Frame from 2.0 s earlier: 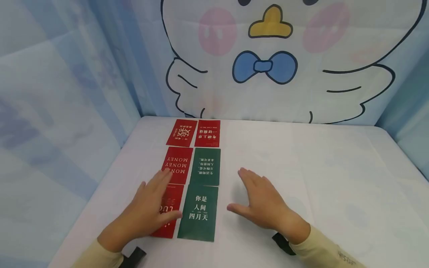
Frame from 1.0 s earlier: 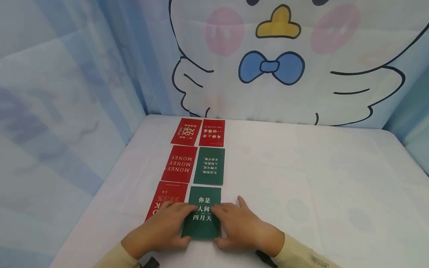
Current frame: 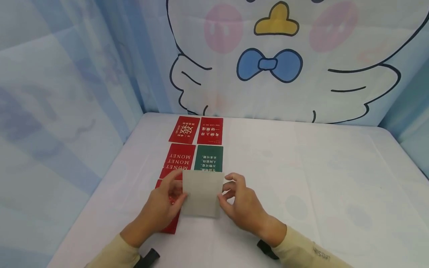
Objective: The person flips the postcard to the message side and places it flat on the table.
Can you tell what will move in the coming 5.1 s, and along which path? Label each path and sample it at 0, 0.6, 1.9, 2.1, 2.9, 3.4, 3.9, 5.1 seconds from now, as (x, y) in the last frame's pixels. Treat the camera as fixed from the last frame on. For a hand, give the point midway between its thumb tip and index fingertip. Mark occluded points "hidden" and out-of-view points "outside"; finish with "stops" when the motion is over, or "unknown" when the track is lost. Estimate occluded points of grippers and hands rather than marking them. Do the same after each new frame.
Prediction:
green postcard with large white characters: (202, 195) (202, 197) (199, 208) stops
green postcard with small white text: (209, 162) (209, 162) (209, 162) (209, 162) (209, 163) (208, 159) (205, 148) (210, 154)
left hand: (189, 184) (195, 191) (194, 204) (194, 203) (207, 168) (206, 162) (196, 142) (205, 149)
right hand: (222, 187) (215, 191) (214, 200) (214, 200) (216, 170) (217, 161) (224, 144) (221, 150)

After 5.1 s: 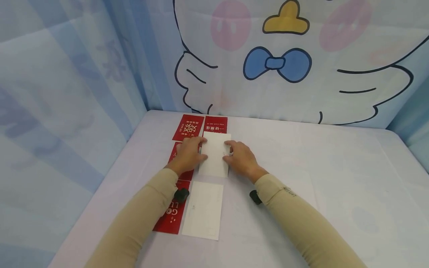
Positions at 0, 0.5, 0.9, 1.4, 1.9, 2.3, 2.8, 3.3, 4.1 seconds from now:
green postcard with small white text: (214, 154) (213, 159) (212, 163) stops
left hand: (209, 148) (208, 155) (206, 158) (205, 160) (206, 161) (207, 132) (210, 135) (209, 135) (208, 125)
right hand: (226, 150) (224, 156) (222, 158) (221, 160) (222, 161) (228, 139) (221, 139) (222, 137) (231, 127)

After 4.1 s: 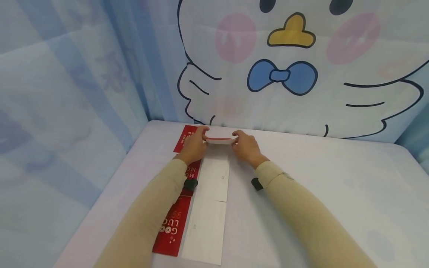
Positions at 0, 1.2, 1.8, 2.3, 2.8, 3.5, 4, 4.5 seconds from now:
left hand: (211, 136) (215, 137) (216, 143) (215, 144) (216, 145) (190, 173) (163, 230) (160, 233)
right hand: (235, 138) (230, 139) (228, 145) (229, 146) (229, 147) (212, 181) (178, 234) (177, 236)

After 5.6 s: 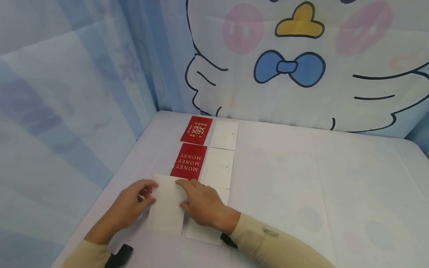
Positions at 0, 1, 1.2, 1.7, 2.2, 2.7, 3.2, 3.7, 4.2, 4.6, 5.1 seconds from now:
red MONEY postcard: (189, 162) (189, 162) (189, 162) (189, 162) (188, 162) (188, 162) (189, 160) (187, 157) (186, 148) (188, 148) (191, 152)
left hand: (159, 192) (166, 196) (166, 196) (166, 195) (180, 169) (186, 165) (188, 165) (181, 157) (173, 140) (177, 143) (183, 152)
right hand: (180, 192) (188, 196) (187, 198) (188, 198) (195, 171) (195, 171) (195, 168) (198, 161) (202, 141) (201, 144) (202, 151)

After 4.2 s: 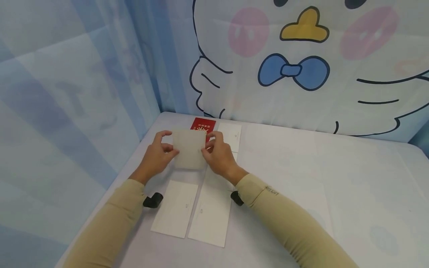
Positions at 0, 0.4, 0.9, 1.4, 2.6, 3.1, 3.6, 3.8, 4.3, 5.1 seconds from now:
red MONEY postcard: (190, 150) (192, 149) (194, 153) (195, 158) (194, 163) stops
left hand: (177, 141) (181, 144) (187, 153) (189, 159) (189, 161) (189, 162) (193, 153) (195, 139) stops
right hand: (206, 143) (205, 145) (206, 152) (206, 156) (205, 161) (205, 162) (204, 156) (205, 143) stops

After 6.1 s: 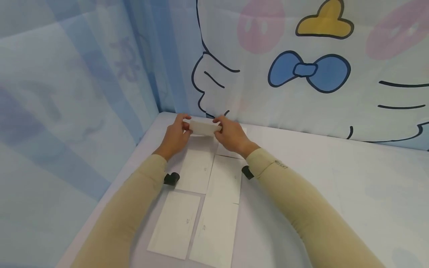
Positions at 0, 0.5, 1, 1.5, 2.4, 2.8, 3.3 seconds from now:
red postcard with one large gold character: (202, 128) (206, 126) (207, 127) (206, 133) (206, 138) stops
left hand: (193, 124) (194, 121) (199, 127) (200, 135) stops
right hand: (216, 126) (221, 121) (219, 125) (215, 133) (215, 140) stops

